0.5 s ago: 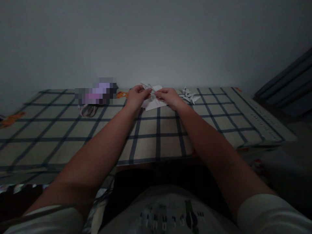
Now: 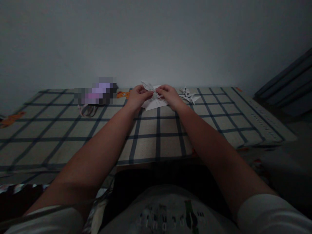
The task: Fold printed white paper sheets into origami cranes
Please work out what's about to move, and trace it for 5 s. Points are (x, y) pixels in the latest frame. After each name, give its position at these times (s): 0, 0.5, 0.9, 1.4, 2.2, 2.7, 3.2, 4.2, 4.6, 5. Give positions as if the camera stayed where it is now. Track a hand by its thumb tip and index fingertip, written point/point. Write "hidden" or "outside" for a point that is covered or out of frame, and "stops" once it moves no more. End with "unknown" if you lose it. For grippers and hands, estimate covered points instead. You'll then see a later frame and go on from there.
left hand: (154, 93)/(150, 90) (156, 96)/(153, 93) (157, 94)/(154, 92) (155, 94)/(151, 91) (155, 94)/(151, 90) (153, 93)/(147, 92) (154, 94)/(148, 93) (152, 90)/(146, 91) (150, 86)/(144, 90) (154, 89)/(149, 93)
right hand: (155, 90)/(156, 92) (155, 93)/(155, 96) (154, 93)/(154, 95) (154, 94)/(155, 97) (153, 95)/(154, 99) (153, 95)/(153, 98) (154, 95)/(155, 100) (152, 97)/(155, 102) (152, 98)/(156, 103) (154, 93)/(155, 95)

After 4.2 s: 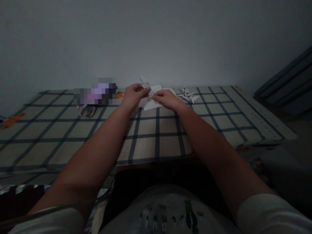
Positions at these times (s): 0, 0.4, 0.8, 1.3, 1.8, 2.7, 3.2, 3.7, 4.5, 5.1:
left hand: (151, 90)/(145, 91) (149, 85)/(143, 90) (153, 88)/(148, 93) (152, 86)/(150, 94) (153, 91)/(153, 90) (155, 92)/(154, 92) (154, 91)/(151, 91) (151, 92)/(152, 88) (152, 90)/(151, 91) (152, 89)/(150, 91)
right hand: (152, 97)/(155, 101) (151, 98)/(156, 102) (153, 93)/(154, 95) (154, 91)/(156, 93) (155, 88)/(155, 90) (158, 90)/(158, 88) (153, 91)/(156, 89) (155, 93)/(153, 90) stops

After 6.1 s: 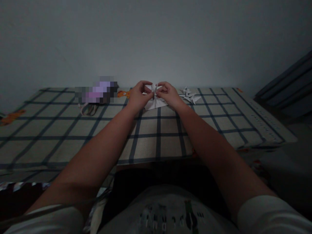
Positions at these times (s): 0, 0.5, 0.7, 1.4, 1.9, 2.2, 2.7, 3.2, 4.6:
left hand: (153, 94)/(151, 85) (154, 93)/(153, 89) (153, 88)/(151, 85) (155, 88)/(154, 93) (155, 91)/(153, 93) (156, 93)/(153, 94) (157, 92)/(155, 95) (156, 89)/(154, 91) (155, 88)/(154, 90)

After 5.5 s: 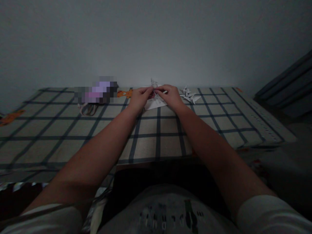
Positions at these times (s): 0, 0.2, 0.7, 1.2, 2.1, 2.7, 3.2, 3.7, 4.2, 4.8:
left hand: (154, 88)/(155, 91) (156, 89)/(155, 89) (155, 90)/(155, 91) (152, 91)/(151, 90) (155, 89)/(154, 90) (153, 92)/(151, 91) (152, 95)/(153, 88) (155, 90)/(150, 86) (154, 87)/(152, 92) (156, 92)/(151, 93)

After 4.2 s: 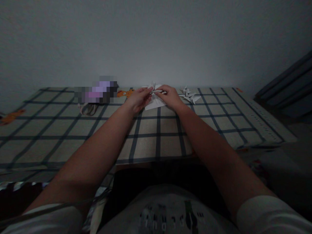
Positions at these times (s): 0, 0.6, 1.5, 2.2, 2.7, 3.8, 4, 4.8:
left hand: (154, 87)/(152, 92) (156, 92)/(151, 93) (157, 93)/(154, 94) (157, 94)/(155, 93) (159, 98)/(158, 96) (154, 85)/(152, 92) (153, 87)/(151, 91) (151, 88)/(149, 90)
right hand: (155, 93)/(154, 93) (156, 92)/(154, 91) (156, 90)/(156, 89) (154, 89)/(156, 86) (155, 86)/(158, 92) (156, 91)/(157, 90) (157, 88)/(159, 89) (158, 85)/(161, 89)

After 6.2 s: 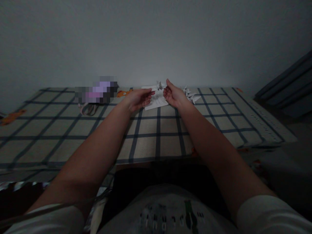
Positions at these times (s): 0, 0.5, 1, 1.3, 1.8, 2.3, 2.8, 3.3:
white folded paper crane: (160, 88) (159, 93) (154, 90) (157, 90) (173, 94) (190, 95) (192, 99) (193, 101)
left hand: (151, 90)/(152, 91) (156, 95)/(158, 90) (154, 91)/(152, 89) (154, 92)/(155, 91) (170, 90)/(170, 95) (186, 92)/(187, 94) (189, 100)/(183, 92) (192, 103)/(187, 94)
right hand: (166, 79)/(166, 85) (158, 82)/(161, 91) (153, 91)/(155, 91) (159, 88)/(157, 88) (176, 95)/(173, 96) (193, 97)/(193, 94) (198, 100)/(199, 100) (201, 104)/(200, 104)

